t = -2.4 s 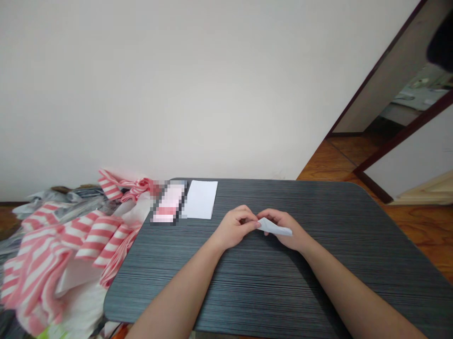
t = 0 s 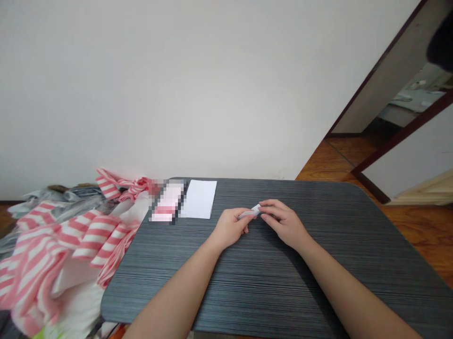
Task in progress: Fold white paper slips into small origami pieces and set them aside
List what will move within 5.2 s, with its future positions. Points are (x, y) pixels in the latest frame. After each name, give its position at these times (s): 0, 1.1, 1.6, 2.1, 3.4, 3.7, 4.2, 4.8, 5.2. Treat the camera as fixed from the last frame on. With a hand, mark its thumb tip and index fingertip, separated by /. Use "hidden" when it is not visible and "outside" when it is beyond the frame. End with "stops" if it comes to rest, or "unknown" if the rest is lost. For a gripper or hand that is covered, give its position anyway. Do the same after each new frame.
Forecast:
folded white paper slip: (253, 212) (255, 213) (254, 213) (253, 215) (252, 218) stops
right hand: (266, 217)/(258, 211) (265, 214)/(261, 217) (265, 214)/(263, 217) (267, 214)/(265, 219) (262, 220)/(261, 221) (263, 221)/(263, 224) (263, 220)/(259, 220) (265, 221)/(259, 224) (265, 221)/(259, 226)

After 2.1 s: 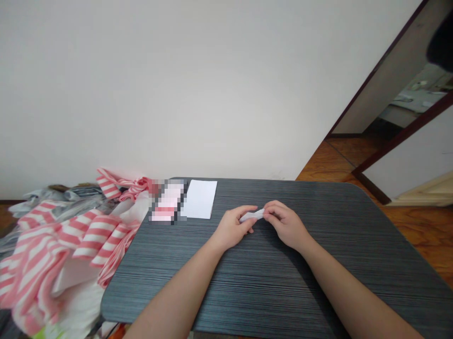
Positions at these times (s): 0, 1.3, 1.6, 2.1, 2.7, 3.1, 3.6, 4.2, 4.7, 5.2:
left hand: (258, 219)/(259, 211) (256, 218)/(258, 221) stops
right hand: (268, 215)/(265, 219) (262, 220)/(261, 222) (264, 221)/(263, 225) (264, 220)/(259, 220) (265, 221)/(260, 224) (266, 221)/(259, 226) (266, 217)/(261, 221) (263, 222)/(264, 230) stops

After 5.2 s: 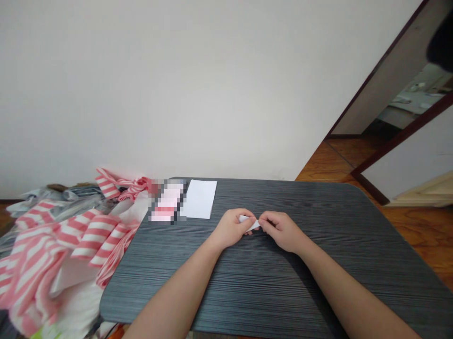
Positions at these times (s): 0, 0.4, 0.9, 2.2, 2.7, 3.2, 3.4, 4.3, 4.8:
folded white paper slip: (251, 223) (253, 219) (253, 214) (257, 223) (256, 221) (259, 219) (258, 219) (254, 215) (254, 216)
left hand: (255, 219)/(258, 223) (252, 214)/(255, 217) (250, 211)/(252, 213) (255, 217)/(257, 215) (260, 226)/(257, 214) (257, 222)/(255, 211) stops
right hand: (262, 222)/(263, 229) (264, 218)/(266, 228) (268, 213)/(269, 222) (261, 219)/(255, 210) (259, 221)/(253, 211) (263, 219)/(255, 211) (264, 218)/(256, 208) (265, 219)/(256, 208) (265, 215)/(264, 225)

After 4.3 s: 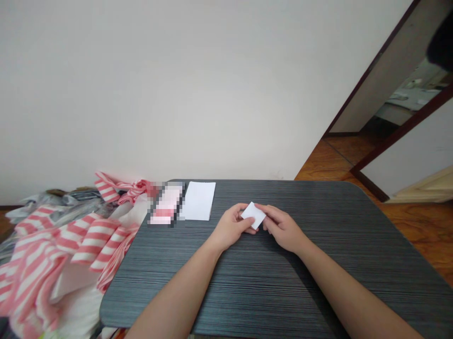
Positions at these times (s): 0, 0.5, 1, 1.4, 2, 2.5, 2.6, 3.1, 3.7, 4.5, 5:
folded white paper slip: (253, 216) (253, 217) (253, 217) (255, 216) (256, 221) (258, 224) (259, 225) (261, 228) (256, 221) (256, 221) (254, 216)
left hand: (256, 219)/(255, 209) (256, 220)/(255, 212) (257, 221)/(256, 214) (257, 220)/(257, 215) (260, 228)/(257, 224) (261, 230)/(260, 228) (262, 232)/(260, 229) (262, 234)/(260, 232) (260, 227)/(258, 225) (254, 215)/(258, 225) (258, 221)/(257, 221)
right hand: (265, 220)/(255, 208) (265, 215)/(264, 225) (264, 217)/(267, 228) (265, 216)/(269, 228) (263, 218)/(265, 226) stops

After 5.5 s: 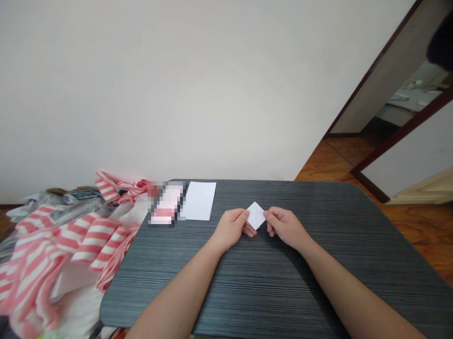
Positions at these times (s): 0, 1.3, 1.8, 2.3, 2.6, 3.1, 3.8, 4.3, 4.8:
folded white paper slip: (256, 216) (255, 221) (257, 221) (258, 221) (259, 221) (258, 221) (257, 222) (257, 223) (255, 227)
left hand: (251, 212)/(256, 221) (253, 213)/(259, 221) (254, 214)/(262, 222) (260, 221)/(262, 225) (258, 218)/(261, 225) (256, 216)/(259, 226) (255, 216)/(259, 225) (257, 219)/(258, 227) (258, 222)/(258, 232)
right hand: (265, 214)/(269, 227) (263, 222)/(256, 222) (264, 217)/(261, 221) (266, 215)/(265, 220) (265, 216)/(264, 216) (264, 216)/(260, 214) (264, 215)/(268, 227) (263, 218)/(267, 228) (261, 222)/(265, 229)

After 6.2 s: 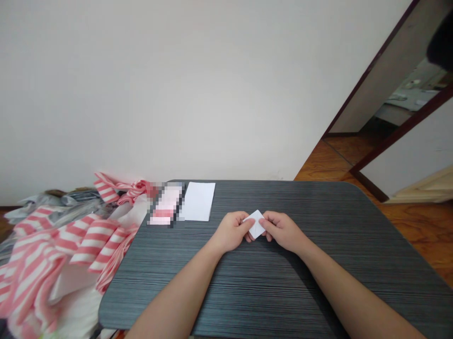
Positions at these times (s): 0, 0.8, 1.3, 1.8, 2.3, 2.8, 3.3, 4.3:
left hand: (256, 220)/(255, 229) (251, 214)/(255, 224) (254, 217)/(256, 228) (253, 215)/(259, 226) (255, 220)/(255, 225) (255, 220)/(254, 226) (252, 215)/(252, 220) (261, 226)/(260, 222)
right hand: (260, 221)/(265, 231) (263, 218)/(268, 232) (265, 220)/(259, 216) (263, 219)/(258, 219) (261, 221)/(256, 222) (261, 221)/(255, 220) (262, 224)/(254, 220) (263, 218)/(261, 223)

